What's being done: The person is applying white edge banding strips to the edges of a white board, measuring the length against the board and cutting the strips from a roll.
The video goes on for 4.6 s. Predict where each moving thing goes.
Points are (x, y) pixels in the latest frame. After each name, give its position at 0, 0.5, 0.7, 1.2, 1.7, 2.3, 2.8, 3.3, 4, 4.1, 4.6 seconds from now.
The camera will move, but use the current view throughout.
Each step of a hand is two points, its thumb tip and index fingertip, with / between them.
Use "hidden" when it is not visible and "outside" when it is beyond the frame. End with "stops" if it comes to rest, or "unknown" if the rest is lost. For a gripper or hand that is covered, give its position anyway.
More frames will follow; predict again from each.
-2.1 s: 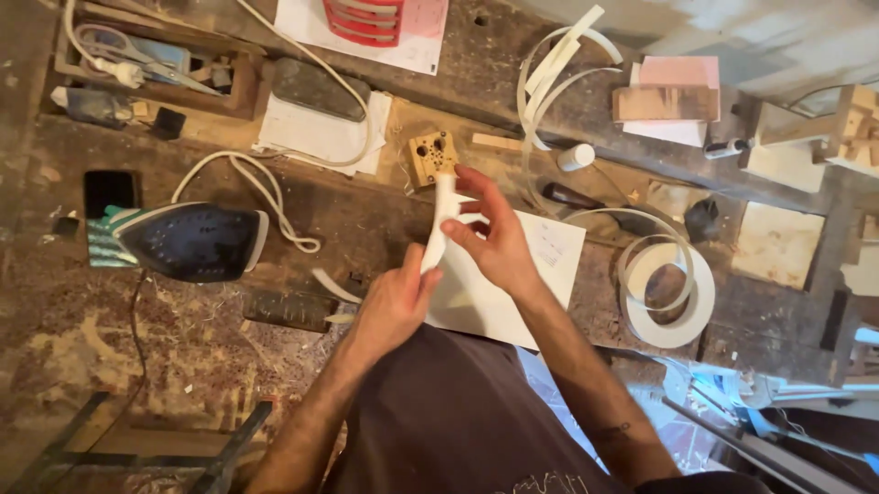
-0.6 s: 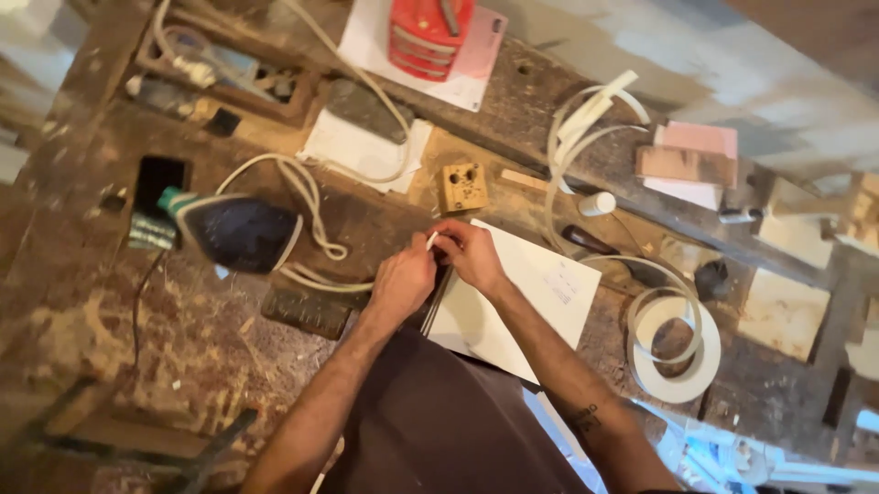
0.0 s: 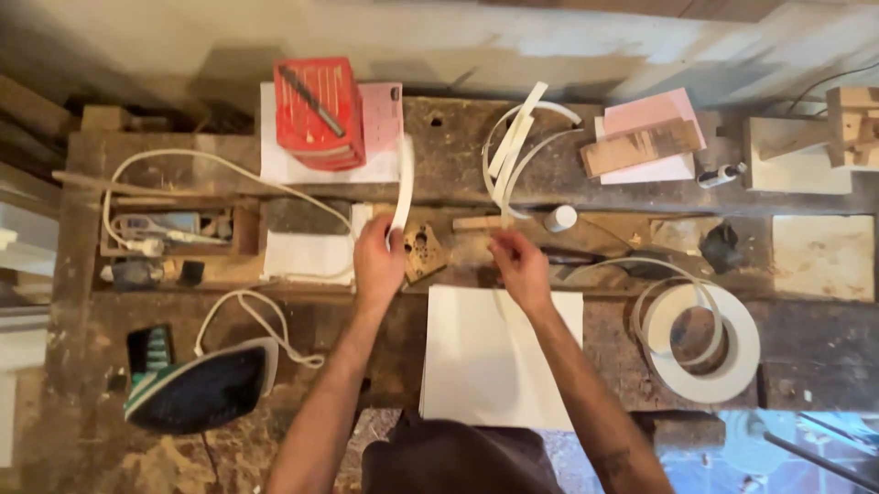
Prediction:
bunch of white edge banding strips: (405, 185) (423, 142) (427, 136) (420, 155) stops
long white edge banding strip: (511, 178) (511, 178) (508, 179) (510, 185) (521, 172) (517, 128) (515, 154) stops
left hand: (398, 228)/(398, 221) (426, 152)/(423, 141) (439, 153)/(433, 129) (495, 154)/(489, 154) (500, 148)/(489, 147) (467, 233)/(460, 230) (433, 340)/(427, 333) (453, 376)/(448, 362) (561, 371)/(557, 358) stops
right hand: (488, 247)/(492, 238) (519, 252)/(533, 239) (521, 246)/(526, 245) (521, 258)/(534, 253) (536, 245)/(540, 240) (534, 178)/(534, 170) (615, 313)/(618, 297) (678, 402)/(694, 396) (778, 410)/(773, 391) (789, 399)/(783, 376) (731, 317)/(745, 293)

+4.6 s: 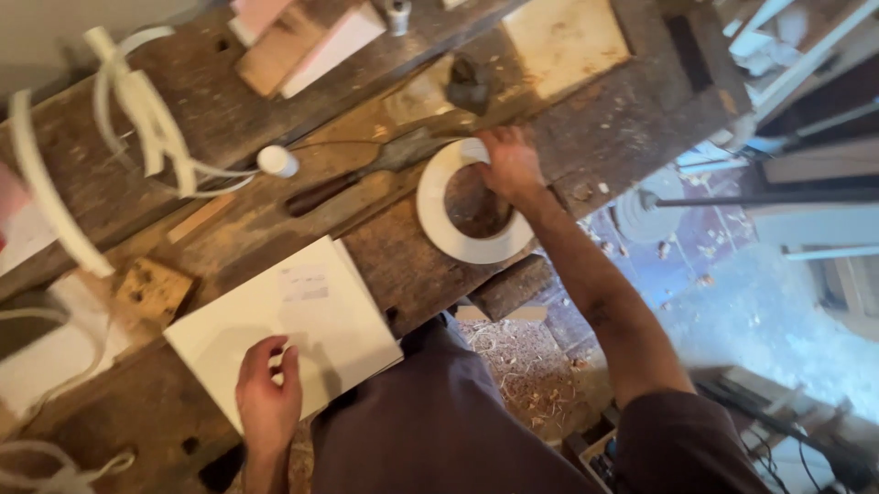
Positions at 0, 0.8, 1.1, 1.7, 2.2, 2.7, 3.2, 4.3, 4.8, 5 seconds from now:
stack of white square boards: (284, 333) (284, 333) (284, 333) (290, 334) (328, 309) (512, 191) (525, 188) stops
roll of white edge banding: (477, 200) (640, 104) stops
left hand: (290, 350)/(285, 340) (286, 337)/(281, 326) (285, 342)/(283, 330) (228, 371)/(210, 378) (283, 349)/(255, 349) (482, 242)/(444, 219) (411, 283)/(412, 270) outside outside outside
right hand: (477, 166)/(476, 133) (645, 141)/(662, 164) (647, 206)/(653, 196) (380, 306)/(386, 290) (393, 290)/(424, 264) (576, 161)/(591, 151) (617, 265)/(622, 255) (474, 367)/(472, 329) (483, 371)/(475, 333) (484, 370)/(475, 334)

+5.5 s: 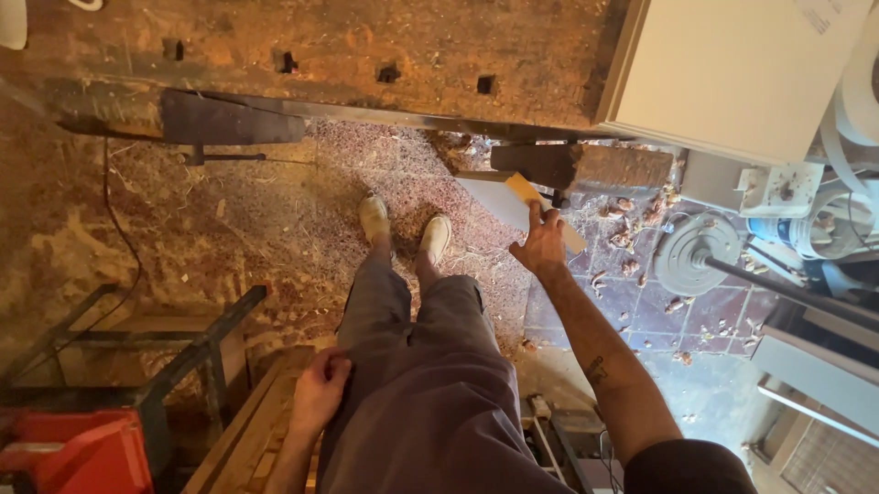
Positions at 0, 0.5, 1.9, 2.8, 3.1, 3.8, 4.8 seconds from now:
long white board with raw edge: (541, 210) (514, 203) (311, 159) (351, 111) stops
short white edge banding strip: outside outside outside outside outside (349, 57) (346, 104)
left hand: (345, 363)/(345, 353) (340, 367)/(340, 356) (265, 165)/(272, 144) (255, 112)/(252, 69) (253, 111)/(252, 75) (198, 4)/outside (227, 62)/(223, 54)
right hand: (513, 247)/(529, 203) (509, 244)/(526, 217) (344, 151)/(335, 146) outside outside outside/(411, 2) (409, 81)/(416, 73)

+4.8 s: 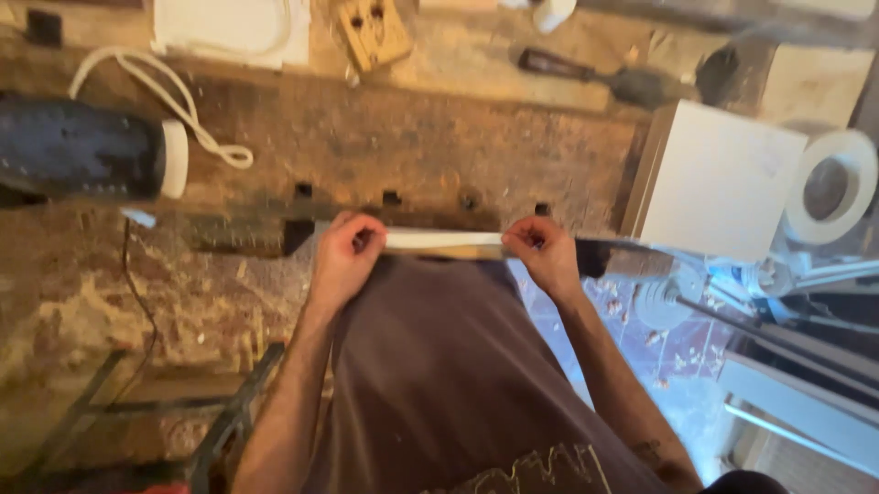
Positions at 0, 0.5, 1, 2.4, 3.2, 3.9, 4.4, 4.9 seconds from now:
long white edge banding strip: outside outside outside outside (346, 179) (420, 263) (426, 248) (411, 257)
short white edge banding strip: (442, 240) outside outside outside stops
left hand: (384, 236)/(383, 233) (392, 183)/(391, 171) (370, 192)/(371, 183) (370, 200)/(371, 195) (346, 175)/(366, 141) (367, 246)/(363, 240) (341, 238)/(340, 237) (308, 246)/(291, 219)
right hand: (505, 237)/(511, 232) outside outside outside (483, 233)/(479, 229) (509, 274)/(522, 265) (540, 259)/(543, 252) (528, 260)/(532, 251)

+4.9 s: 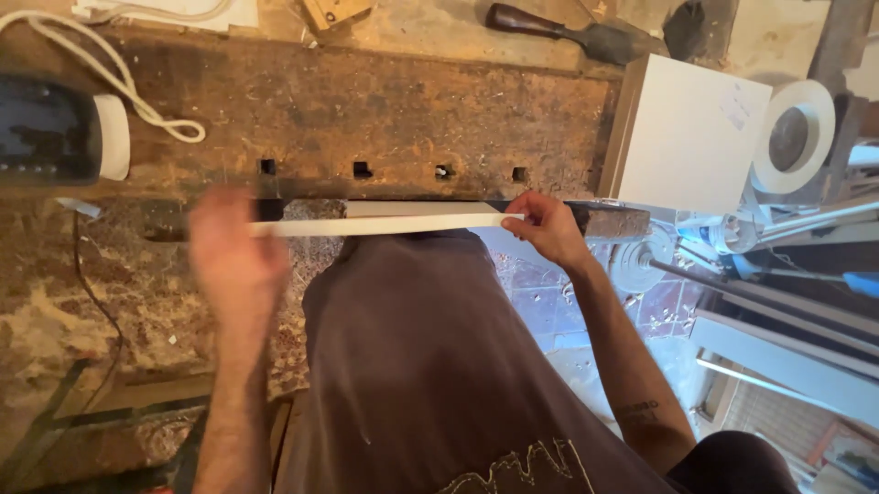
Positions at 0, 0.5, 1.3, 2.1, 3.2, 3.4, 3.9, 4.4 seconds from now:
long white edge banding strip: (385, 225) (370, 219) (364, 219) (364, 223) (390, 225) (378, 189) (449, 125) (399, 143)
white edge banding offcut: hidden hidden hidden hidden hidden hidden (364, 164) (311, 177)
left hand: (271, 220)/(248, 190) (356, 227)/(338, 216) (353, 217)/(343, 222) (353, 218)/(343, 219) (377, 221)/(366, 231) (368, 186)/(359, 192) (356, 153)/(358, 156) (366, 166)/(376, 156)
right hand: (506, 225)/(510, 215) (499, 223)/(508, 214) (506, 222)/(509, 219) (502, 223)/(504, 219) (392, 224)/(396, 210) (375, 185)/(386, 175) (410, 149)/(412, 138) (402, 144)/(403, 116)

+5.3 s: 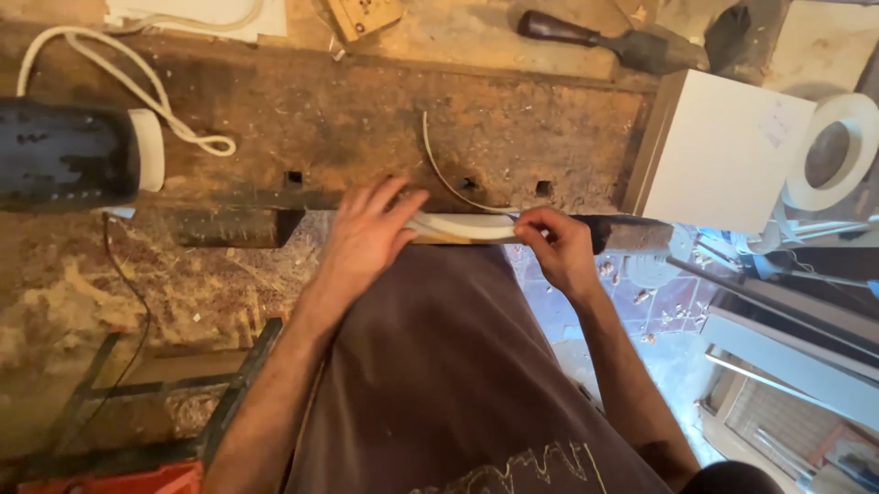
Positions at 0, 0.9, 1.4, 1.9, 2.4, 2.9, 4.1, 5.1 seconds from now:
long curled white edge banding strip: outside outside outside (269, 228) (402, 257) (410, 256) (405, 248) (421, 272)
white edge banding offcut: (460, 226) outside outside outside hidden hidden hidden hidden
left hand: (416, 230)/(425, 195) (366, 210)/(361, 194) (366, 202)/(360, 188) (418, 218)/(410, 221) (401, 256)/(386, 258) (386, 252)/(369, 256) (383, 247)/(367, 243) (409, 236)/(404, 238)
right hand: (518, 226)/(517, 226) outside outside (446, 222)/(438, 220) (523, 244)/(525, 241) (526, 246)/(532, 244) (527, 241)/(529, 239) (434, 252)/(437, 244)

